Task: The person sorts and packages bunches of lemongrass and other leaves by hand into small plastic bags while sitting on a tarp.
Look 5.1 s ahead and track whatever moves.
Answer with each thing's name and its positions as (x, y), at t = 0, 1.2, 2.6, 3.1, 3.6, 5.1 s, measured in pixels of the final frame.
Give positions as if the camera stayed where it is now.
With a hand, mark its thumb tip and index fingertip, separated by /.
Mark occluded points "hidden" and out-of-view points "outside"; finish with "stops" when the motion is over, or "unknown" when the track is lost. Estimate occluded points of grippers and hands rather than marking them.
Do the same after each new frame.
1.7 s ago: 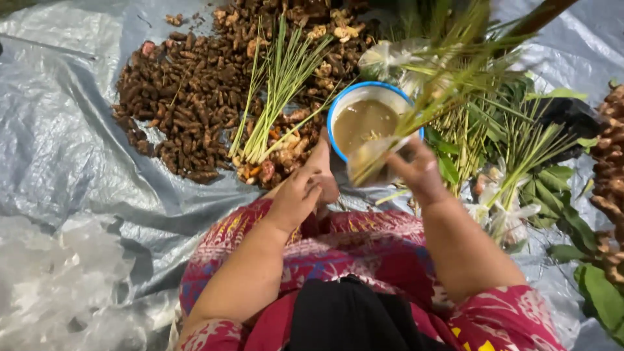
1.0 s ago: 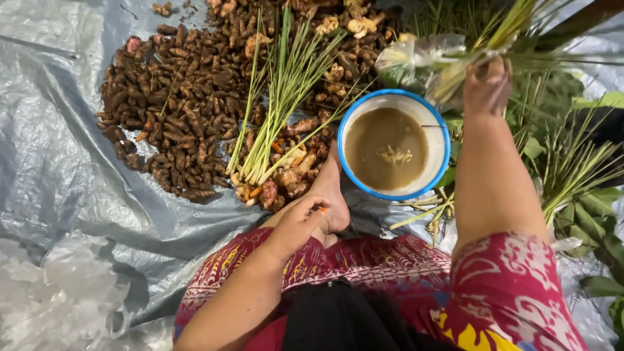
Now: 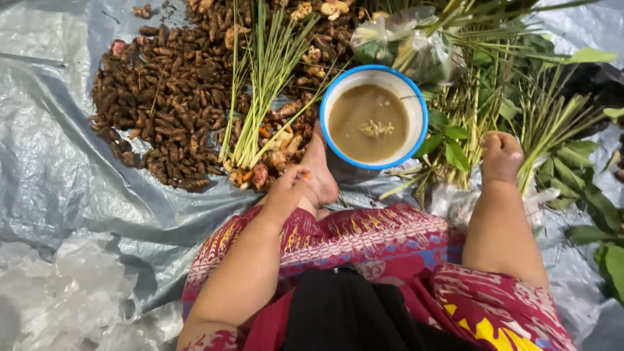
small bunch of green leaves: (450, 144) (445, 159) (369, 188) (352, 183) (337, 200) (355, 209)
small clear plastic bag: hidden hidden hidden (74, 275) (108, 291) (343, 242)
left hand: (305, 179)/(310, 171) (321, 184)/(316, 165) (188, 289)/(187, 284) (111, 289)/(101, 275) (67, 298)/(63, 285) (315, 258)/(316, 248)
right hand: (488, 137)/(484, 137) (446, 165)/(452, 162) (388, 196)/(384, 182) (379, 194)/(376, 182) (362, 202)/(357, 194) (370, 211)/(373, 206)

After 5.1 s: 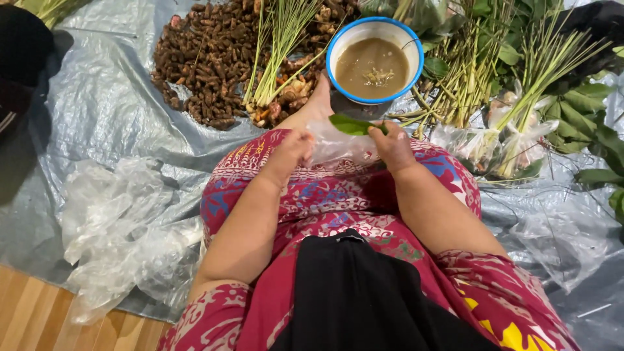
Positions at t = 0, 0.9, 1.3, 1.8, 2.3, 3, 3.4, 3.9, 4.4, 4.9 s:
small bunch of green leaves: (355, 125) (336, 133) (316, 158) (343, 141) (355, 119) (369, 116) (364, 118) hidden hidden hidden
small clear plastic bag: (339, 144) (341, 143) (310, 154) (355, 136) (364, 108) (372, 107) (370, 109) (345, 121) (345, 129) (334, 102)
sprig of dark green leaves: hidden hidden hidden hidden hidden (527, 53) (478, 93) (349, 130) (355, 142) (340, 137)
left hand: (311, 145)/(312, 136) (327, 150)/(329, 138) (349, 179)/(356, 175) (314, 126)/(314, 124) (327, 111)/(329, 106) (337, 117)/(338, 117) (336, 120)/(337, 116) (328, 134)/(344, 131) (346, 155)/(344, 144) (321, 138)/(312, 132)
right hand: (368, 127)/(372, 126) (368, 128)/(354, 129) (327, 146)/(325, 149) (350, 153)/(341, 153) (440, 67)/(440, 65) (532, 68)/(526, 61) (544, 67)/(530, 67) (367, 161)/(370, 173) (337, 196)/(360, 198) (372, 150)/(369, 146)

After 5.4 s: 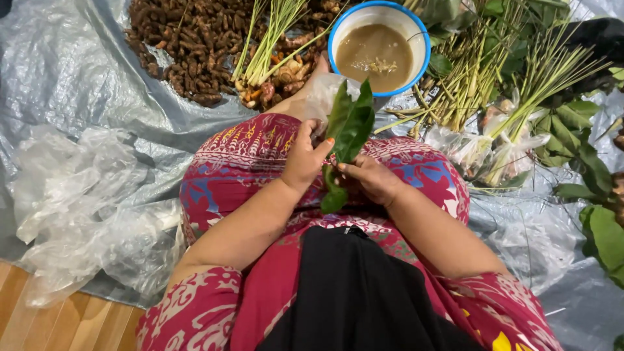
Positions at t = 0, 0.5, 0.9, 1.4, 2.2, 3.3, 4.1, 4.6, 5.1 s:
small clear plastic bag: (327, 98) (335, 127) (334, 125) (348, 137) (309, 102) (223, 38) (227, 63) (195, 45) (219, 46)
sprig of dark green leaves: (348, 132) (401, 111) (365, 128) (339, 143) (302, 100) (220, 42) (235, 70) (200, 49) (224, 51)
pale ginger piece: hidden hidden hidden hidden hidden (292, 69) (266, 53) hidden hidden
left hand: (332, 140)/(324, 125) (302, 133)/(300, 129) (318, 134)/(315, 129) (337, 166)/(344, 159) (265, 85)/(261, 83) (188, 46)/(180, 35) (195, 47)/(194, 33) (165, 40)/(158, 30) (192, 39)/(189, 23)
right hand: (333, 167)/(330, 170) (380, 145)/(375, 137) (351, 153)/(354, 135) (347, 157)/(355, 154) (319, 105)/(326, 93) (294, 66)/(294, 67) (255, 57)/(255, 29) (307, 77)/(318, 76) (289, 63)/(302, 61)

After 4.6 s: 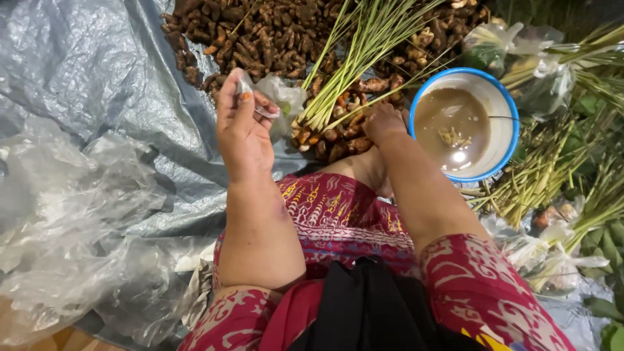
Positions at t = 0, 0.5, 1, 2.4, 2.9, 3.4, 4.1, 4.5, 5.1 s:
small clear plastic bag: (277, 102) (310, 115) (304, 121) (297, 113) (300, 120) (273, 101) (274, 99) (271, 112) (324, 123)
sprig of dark green leaves: (281, 107) (314, 121) (306, 130) (302, 118) (300, 129) (274, 109) (283, 104) (272, 121) hidden
knobby pale ginger piece: hidden (356, 111) (369, 107) (287, 115) hidden hidden (263, 103) hidden hidden
orange turmeric piece: hidden hidden hidden (350, 100) (329, 112) hidden hidden hidden hidden
small bunch of lemongrass stalks: hidden hidden hidden hidden hidden hidden (352, 59) (359, 74) (290, 95)
left hand: (245, 93)/(235, 73) (281, 102)/(278, 77) (282, 106)/(281, 82) (261, 99)/(258, 77) (271, 101)/(272, 80) (239, 98)/(233, 76) (233, 95)/(227, 74) (245, 96)/(235, 84) (296, 112)/(316, 98)
right hand: (362, 118)/(372, 118) (352, 107)/(362, 102) (368, 114)/(378, 101) (346, 107)/(351, 111) (335, 113)/(331, 110) (347, 102)/(339, 81) (337, 95)/(336, 90) (351, 83)/(348, 83) (310, 192)/(299, 187)

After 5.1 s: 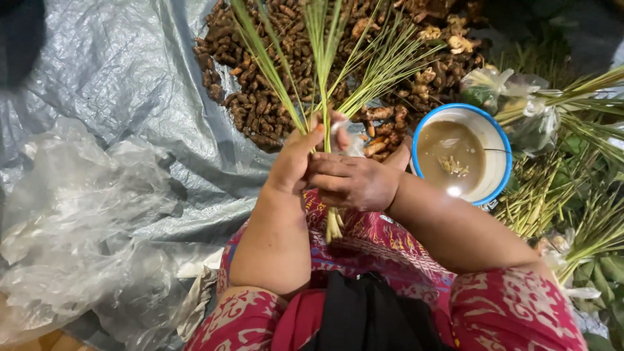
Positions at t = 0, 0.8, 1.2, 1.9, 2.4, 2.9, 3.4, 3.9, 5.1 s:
small clear plastic bag: (346, 138) (303, 132) (338, 131) (356, 140) (352, 139) (357, 140) (365, 152) (358, 148) (370, 263)
small bunch of lemongrass stalks: (317, 112) (263, 120) (270, 127) (277, 118) (297, 106) (307, 108) (334, 114) (432, 173) (329, 177)
left hand: (323, 126)/(340, 116) (274, 114)/(282, 116) (302, 127)/(311, 128) (322, 129)/(332, 133) (331, 129)/(341, 132) (342, 133)/(348, 135) (358, 145)/(368, 126) (369, 155)/(354, 105) (374, 292)/(392, 267)
right hand: (329, 200)/(317, 195) (355, 161)/(345, 152) (357, 156)/(345, 148) (349, 169)/(346, 184) (332, 182)/(330, 167) (337, 187)/(329, 169) (328, 189)/(327, 174) (363, 157)/(359, 156) (290, 225)/(296, 212)

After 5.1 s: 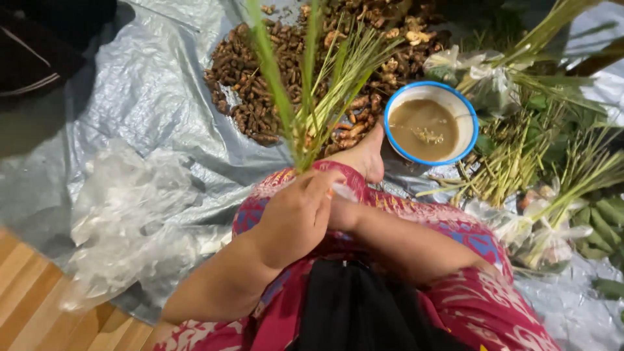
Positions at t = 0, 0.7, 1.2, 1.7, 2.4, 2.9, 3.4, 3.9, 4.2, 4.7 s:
small clear plastic bag: (341, 193) (313, 216) (361, 228) (350, 241) (352, 242) (375, 232) (426, 211) (425, 221) (432, 228) (433, 228)
sprig of dark green leaves: hidden hidden hidden hidden (364, 247) (388, 232) (433, 213) hidden hidden hidden
small bunch of lemongrass stalks: (300, 132) (281, 140) (355, 170) (421, 223) (353, 192) (379, 184) (430, 155) (469, 180) (468, 195) (450, 182)
left hand: (332, 194)/(342, 172) (291, 232)/(282, 229) (363, 235)/(365, 241) (387, 263)/(386, 268) (367, 270)/(368, 277) (387, 254)/(385, 253) (434, 235)/(432, 227) (441, 224)/(436, 233) (429, 219)/(437, 208) (432, 239)/(438, 212)
right hand: (282, 181)/(288, 175) (296, 210)/(301, 205) (350, 240)/(351, 232) (372, 263)/(360, 270) (379, 255)/(377, 246) (396, 224)/(397, 215) (455, 210)/(454, 199) (446, 224)/(445, 210) (448, 236)/(456, 215) (440, 243)/(443, 238)

